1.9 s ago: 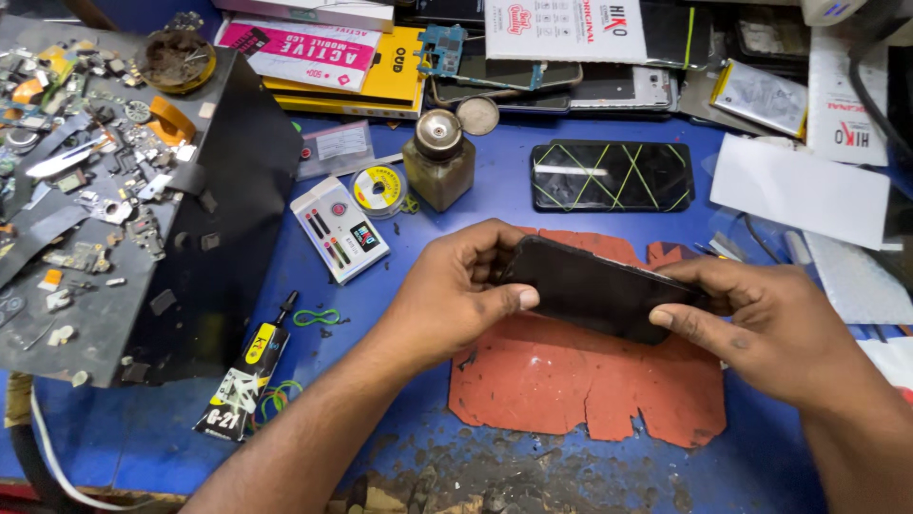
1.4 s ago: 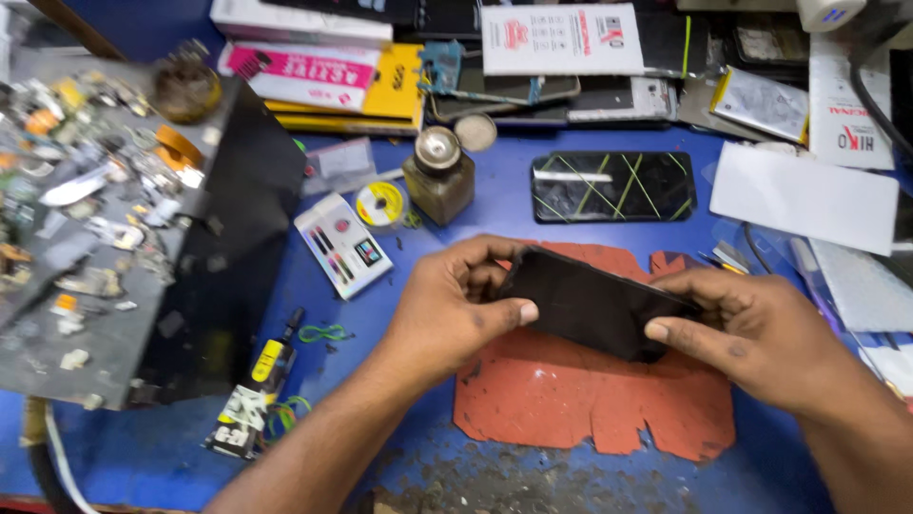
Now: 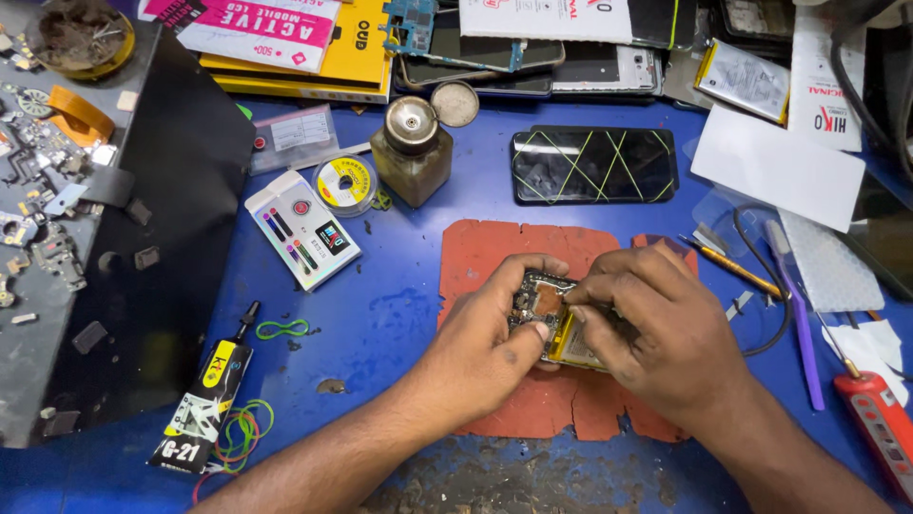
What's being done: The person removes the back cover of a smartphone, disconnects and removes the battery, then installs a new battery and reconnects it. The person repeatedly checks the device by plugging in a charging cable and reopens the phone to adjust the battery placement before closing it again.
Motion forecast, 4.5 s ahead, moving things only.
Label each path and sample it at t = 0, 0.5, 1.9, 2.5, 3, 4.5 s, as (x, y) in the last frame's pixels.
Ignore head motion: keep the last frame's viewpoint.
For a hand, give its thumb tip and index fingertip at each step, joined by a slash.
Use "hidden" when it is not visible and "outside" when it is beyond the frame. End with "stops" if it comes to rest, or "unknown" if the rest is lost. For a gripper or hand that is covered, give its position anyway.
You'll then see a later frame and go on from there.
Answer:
black smartphone with open back: (582, 326) (558, 336) (531, 354) (497, 365) (490, 367) (507, 381)
left hand: (540, 328)/(560, 273) (517, 337)/(540, 276) (496, 350)/(514, 285) (478, 358)/(501, 293) (476, 363)/(497, 297) (462, 382)/(489, 318)
right hand: (580, 313)/(583, 292) (559, 318)/(565, 296) (532, 379)/(509, 359) (501, 390)/(483, 362) (503, 382)/(498, 367) (526, 436)/(497, 399)

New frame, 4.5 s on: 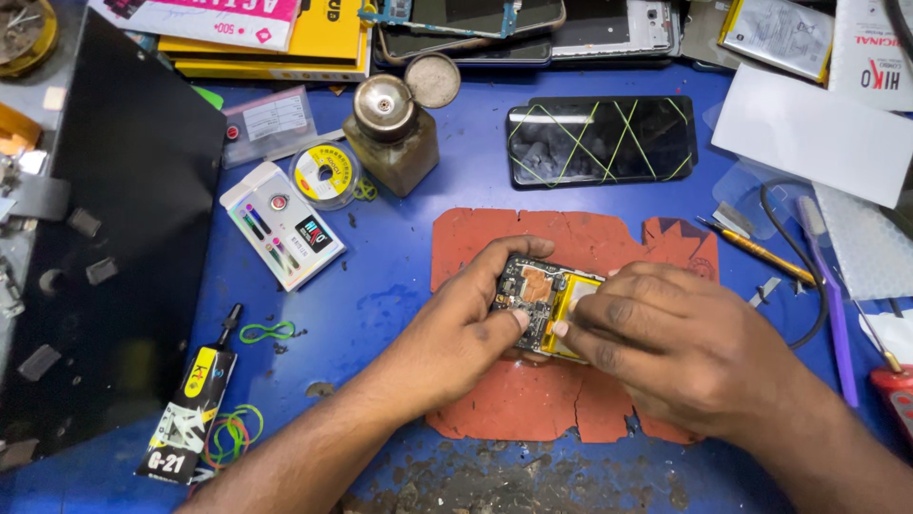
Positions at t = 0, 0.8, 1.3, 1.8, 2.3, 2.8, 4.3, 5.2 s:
black smartphone with open back: (576, 311) (566, 310) (569, 301) (568, 294) (569, 291) (572, 287) (592, 299) (592, 294)
left hand: (526, 317)/(549, 251) (514, 324)/(540, 263) (518, 317)/(542, 256) (522, 311)/(545, 251) (523, 309)/(547, 248) (527, 303)/(550, 243) (538, 298)/(559, 240) (535, 301)/(555, 246)
right hand: (602, 365)/(572, 327) (586, 364)/(557, 330) (589, 350)/(548, 320) (571, 340)/(543, 316) (573, 336)/(550, 313) (573, 334)/(549, 309) (608, 305)/(584, 262) (596, 339)/(571, 259)

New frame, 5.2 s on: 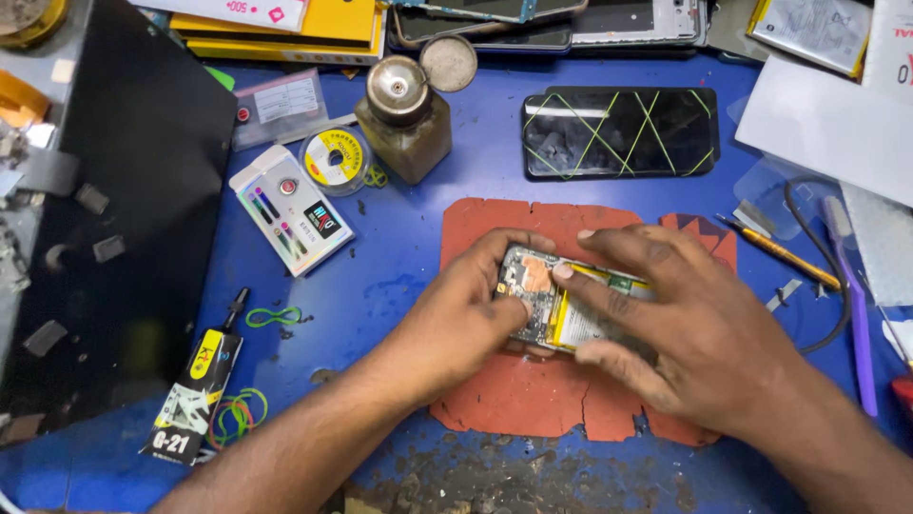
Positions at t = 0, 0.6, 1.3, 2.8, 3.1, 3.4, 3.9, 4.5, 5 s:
black smartphone with open back: (585, 307) (606, 280) (587, 297) (615, 348) (610, 318) (622, 282) (584, 284) stops
left hand: (526, 311)/(550, 253) (531, 274)/(551, 237) (520, 292)/(525, 279) (521, 325)/(550, 320) (512, 308)/(556, 285) (513, 310)/(565, 201) (548, 275)/(556, 271) stops
right hand: (586, 355)/(562, 271) (649, 316)/(629, 263) (614, 336)/(605, 303) (621, 386)/(593, 316) (611, 371)/(606, 297) (612, 345)/(623, 272) (594, 355)/(595, 292) stops

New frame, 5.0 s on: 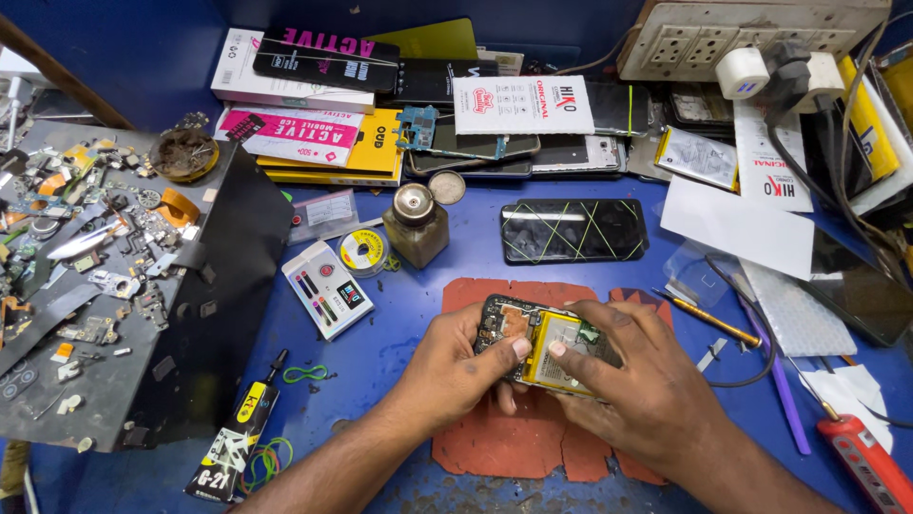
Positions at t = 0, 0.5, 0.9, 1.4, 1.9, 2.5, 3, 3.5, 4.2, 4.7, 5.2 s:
black smartphone with open back: (553, 348) (552, 347) (553, 346) (551, 359) (547, 357) (544, 359) (547, 359) (540, 364) (539, 369) (537, 370) (531, 370)
purple toothbrush: (776, 371) (776, 371) (776, 371) (776, 371) (776, 371) (776, 371) (776, 371) (776, 371) (788, 310) (796, 220) (578, 379)
left hand: (524, 342)/(531, 338) (524, 344)/(529, 340) (526, 338)/(531, 337) (514, 329)/(517, 347) (509, 322)/(515, 341) (508, 322)/(518, 343) (502, 324)/(514, 340) (507, 331)/(513, 338) (496, 345)/(490, 335) (495, 355)/(497, 330) (486, 355)/(499, 338)
right hand: (564, 407)/(561, 356) (563, 407)/(560, 354) (568, 404)/(564, 350) (560, 415)/(558, 364) (555, 412)/(549, 348) (554, 411)/(549, 347) (551, 411)/(542, 349) (810, 262)/(812, 255) (780, 288)/(797, 256) (798, 254)/(798, 236) (542, 409)/(527, 383)

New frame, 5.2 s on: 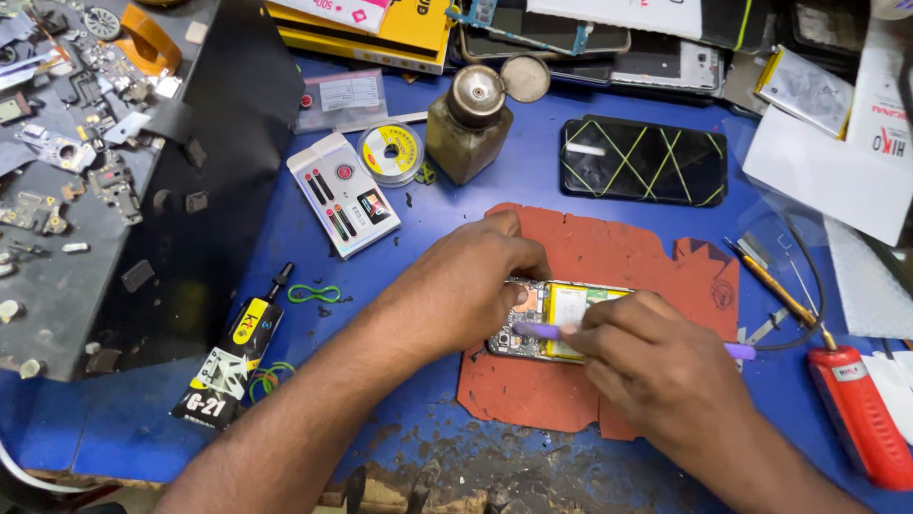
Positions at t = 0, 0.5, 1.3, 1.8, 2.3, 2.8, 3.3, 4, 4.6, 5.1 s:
black smartphone with open back: (573, 323) (575, 318) (575, 316) (580, 323) (582, 322) (584, 320) (588, 322) (587, 329) (593, 330) (601, 324)
purple toothbrush: (628, 340) (619, 341) (628, 336) (642, 333) (630, 345) (629, 352) (634, 344) (656, 339) (784, 272) (760, 269)
right hand: (581, 367)/(570, 337) (582, 369)/(566, 344) (579, 358)/(570, 337) (586, 360)/(575, 336) (585, 375)/(574, 352) (596, 389)/(570, 355) (589, 367)/(576, 348) (604, 361)/(591, 339) (752, 264)/(757, 258) (733, 261)/(738, 254)

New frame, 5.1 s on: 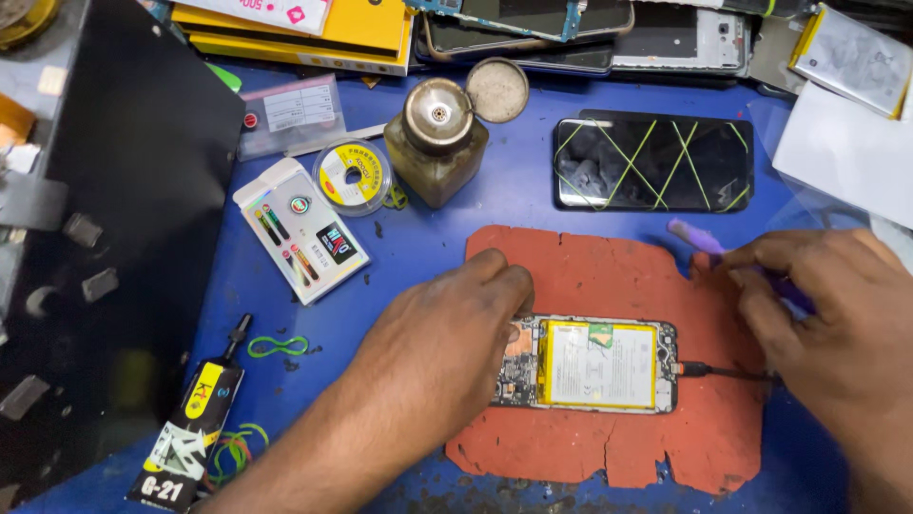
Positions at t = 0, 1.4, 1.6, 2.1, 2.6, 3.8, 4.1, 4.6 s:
black smartphone with open back: (582, 364) (588, 355) (587, 358) (580, 371) (583, 341) (611, 311) stops
purple toothbrush: (773, 280) (711, 260) (729, 270) stops
left hand: (497, 328)/(512, 311) (513, 389)/(532, 334) (512, 386)/(531, 358) (506, 421)/(524, 350) (510, 351)/(525, 317) (564, 309)/(563, 274) (565, 312)/(564, 277) (571, 316)/(562, 287)
right hand: (741, 272)/(747, 266) (690, 293)/(690, 264) (632, 395)/(627, 340) (602, 430)/(585, 359) (616, 382)/(624, 327) (655, 337)/(645, 295) (654, 342)/(644, 299) (650, 346)/(637, 307)

